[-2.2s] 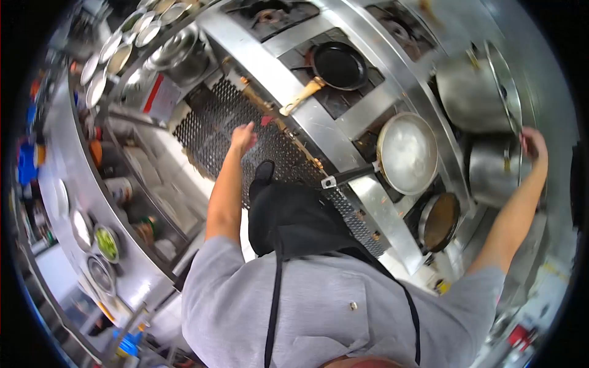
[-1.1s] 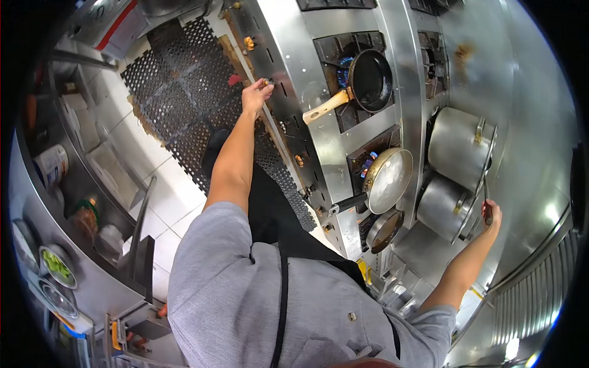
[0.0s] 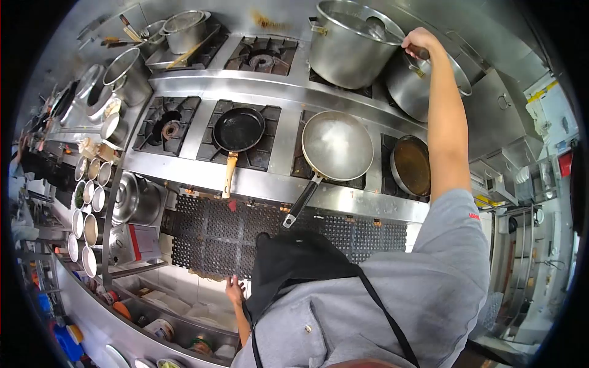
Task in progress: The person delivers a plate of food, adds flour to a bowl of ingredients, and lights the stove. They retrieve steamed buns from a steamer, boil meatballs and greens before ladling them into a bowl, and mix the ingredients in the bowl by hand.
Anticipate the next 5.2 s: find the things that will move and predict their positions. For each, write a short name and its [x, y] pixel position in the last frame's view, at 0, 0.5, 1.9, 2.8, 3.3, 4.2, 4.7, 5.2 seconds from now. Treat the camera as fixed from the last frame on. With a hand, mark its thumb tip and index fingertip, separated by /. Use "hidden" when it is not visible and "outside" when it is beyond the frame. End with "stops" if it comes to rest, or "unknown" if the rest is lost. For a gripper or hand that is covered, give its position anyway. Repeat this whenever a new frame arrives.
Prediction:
long steel ladle with wooden handle: [394, 38] [418, 57] [448, 155] [349, 239] [200, 292] [331, 229] [373, 191] [375, 192]
small steel bowl: [169, 364] [169, 364] [338, 137] [185, 338] outside hidden hidden hidden
leafy greens and meatballs: outside outside [333, 139] [329, 151] stops
brass stove knob: [295, 214] [295, 214] [295, 214] [295, 214] [295, 214] [287, 208] [282, 204] hidden
left hand: [234, 275]/[228, 275] [256, 330]/[255, 327] [326, 144]/[325, 139] [200, 352]/[201, 351] outside [227, 276]/[228, 277] [278, 200]/[284, 201] [257, 223]/[257, 228]
right hand: [401, 42]/[404, 44] [427, 45]/[428, 47] [455, 212]/[461, 190] [380, 281]/[375, 266] [272, 331]/[262, 318] [333, 276]/[331, 267] [369, 231]/[372, 226] [370, 224]/[372, 223]

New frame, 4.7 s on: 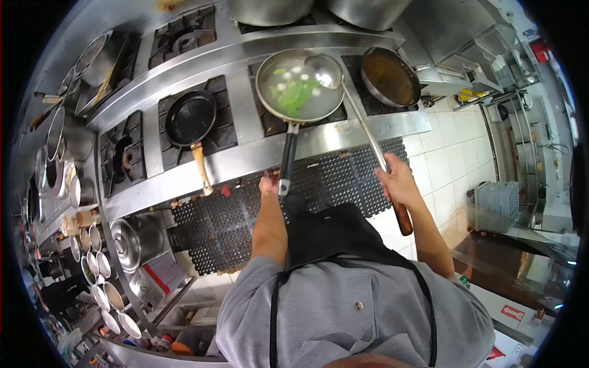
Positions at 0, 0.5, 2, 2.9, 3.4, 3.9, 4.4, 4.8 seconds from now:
long steel ladle with wooden handle: [363, 124] [364, 125] [365, 118] [276, 201] outside outside outside [237, 284]
brass stove knob: [271, 174] hidden hidden hidden [261, 220] stops
left hand: [265, 173]/[272, 171] [255, 206]/[258, 211] unknown
right hand: [376, 172]/[377, 164] [373, 162]/[375, 160] [387, 154]/[392, 150] [452, 243]/[442, 206] unknown

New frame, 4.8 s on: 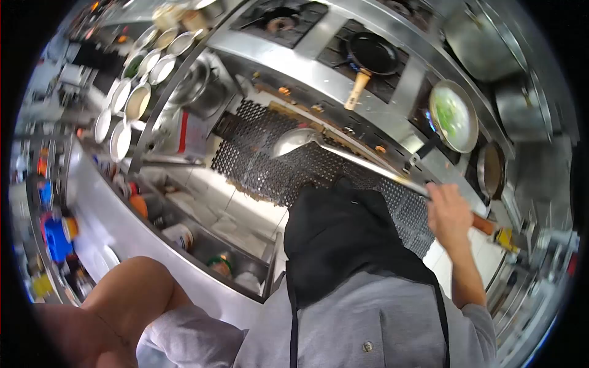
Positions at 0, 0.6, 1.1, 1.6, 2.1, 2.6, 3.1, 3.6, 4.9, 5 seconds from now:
long steel ladle with wooden handle: [377, 169] [430, 257] [492, 166] [496, 156] [514, 164] [481, 174] [459, 133] [427, 101] [498, 172] [496, 169]
right hand: [434, 206]/[433, 190] [417, 264]/[417, 266] [483, 192]/[483, 190] [499, 171]/[494, 168] [505, 190]/[508, 182] [470, 198]/[471, 189] [446, 155]/[450, 152] [422, 117]/[427, 115] [488, 192]/[490, 189] [488, 188]/[490, 185]

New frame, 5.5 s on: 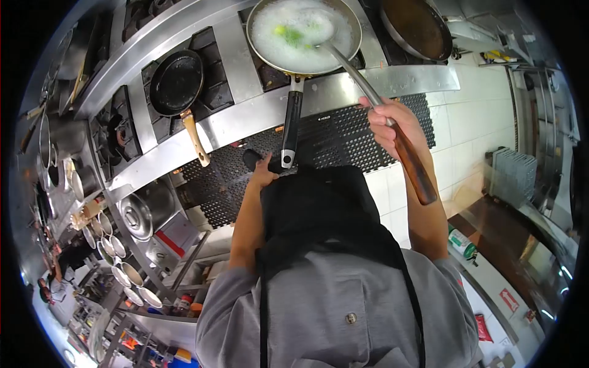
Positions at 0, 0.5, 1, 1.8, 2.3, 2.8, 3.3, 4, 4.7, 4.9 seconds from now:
long steel ladle with wooden handle: [361, 83] [385, 71] [380, 85] [385, 90] [387, 96] [388, 100] [388, 98] [393, 102] [404, 101] [389, 92]
silver frying pan with black handle: [304, 33] [304, 33] [304, 33] [304, 33] [304, 33] [304, 33] [304, 33] [304, 33] [297, 44] [274, 61]
leafy greens and meatballs: [293, 36] [308, 49] [308, 49] [308, 49] [308, 49] [308, 49] [308, 49] [308, 49] [312, 66] [286, 100]
left hand: [275, 169]/[272, 163] [266, 227]/[267, 224] [273, 133]/[280, 133] [274, 127]/[287, 125] [271, 128]/[284, 124] [271, 128]/[283, 124] [272, 127]/[283, 123] [278, 138]/[286, 145] [316, 155]/[307, 151] [300, 191]/[291, 189]
right hand: [379, 109]/[365, 103] [393, 136]/[398, 107] [390, 146]/[396, 123] [391, 154]/[399, 131] [392, 158]/[400, 135] [392, 159]/[400, 137] [393, 159]/[400, 137] [395, 162]/[403, 139] [412, 158]/[415, 132] [416, 159]/[416, 127]

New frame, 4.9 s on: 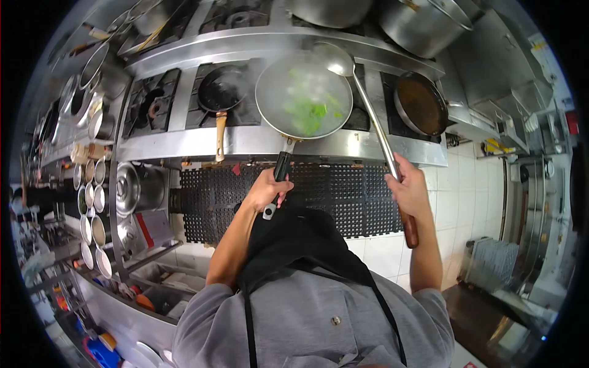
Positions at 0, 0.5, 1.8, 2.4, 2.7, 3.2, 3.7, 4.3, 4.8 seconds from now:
long steel ladle with wooden handle: [375, 124] [232, 183] outside outside [116, 367] [120, 367] outside [125, 364] [120, 350]
silver frying pan with black handle: [304, 95] [154, 201] outside outside outside outside outside outside hidden
leafy greens and meatballs: [308, 106] [163, 209] outside outside outside [154, 366] [162, 366] stops
left hand: [292, 187]/[285, 183] [204, 280]/[198, 279] outside outside outside outside outside outside outside
right hand: [388, 176]/[391, 155] [276, 218]/[263, 194] [105, 366]/outside [105, 365]/[111, 366] [111, 364]/[115, 363] [118, 366]/[118, 365] [119, 365]/[119, 363] [120, 352]/[120, 355] [127, 347]/[128, 347]

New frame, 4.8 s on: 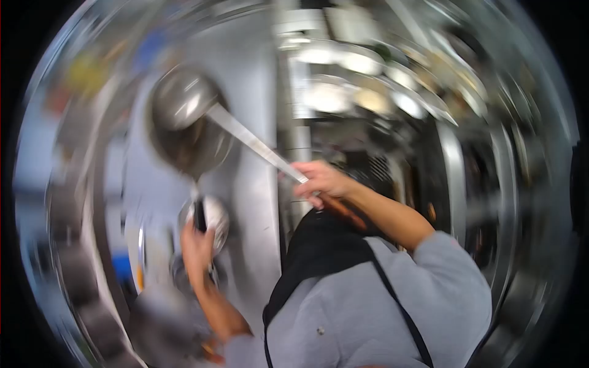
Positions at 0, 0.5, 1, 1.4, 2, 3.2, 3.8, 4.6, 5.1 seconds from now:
long steel ladle with wooden handle: [260, 147] [469, 240] [506, 235] [345, 188] [174, 172] [124, 194] [125, 214] [123, 215] [127, 207]
silver frying pan with black handle: [190, 124] [521, 235] [514, 173] [487, 257] hidden hidden hidden hidden hidden
left hand: [214, 232]/[207, 225] [430, 230]/[426, 227] [473, 196]/[464, 193] [334, 248]/[329, 244] [237, 259]/[233, 258] [230, 270]/[225, 271] [232, 291]/[228, 291] [229, 291]/[225, 290] [224, 282]/[220, 281]
right hand: [302, 193]/[285, 179] [457, 281]/[455, 262] [492, 268]/[493, 253] [388, 231]/[371, 211] [193, 185]/[190, 174] [122, 195]/[126, 194] [122, 215]/[126, 214] [120, 219]/[126, 216] [130, 205]/[135, 206]

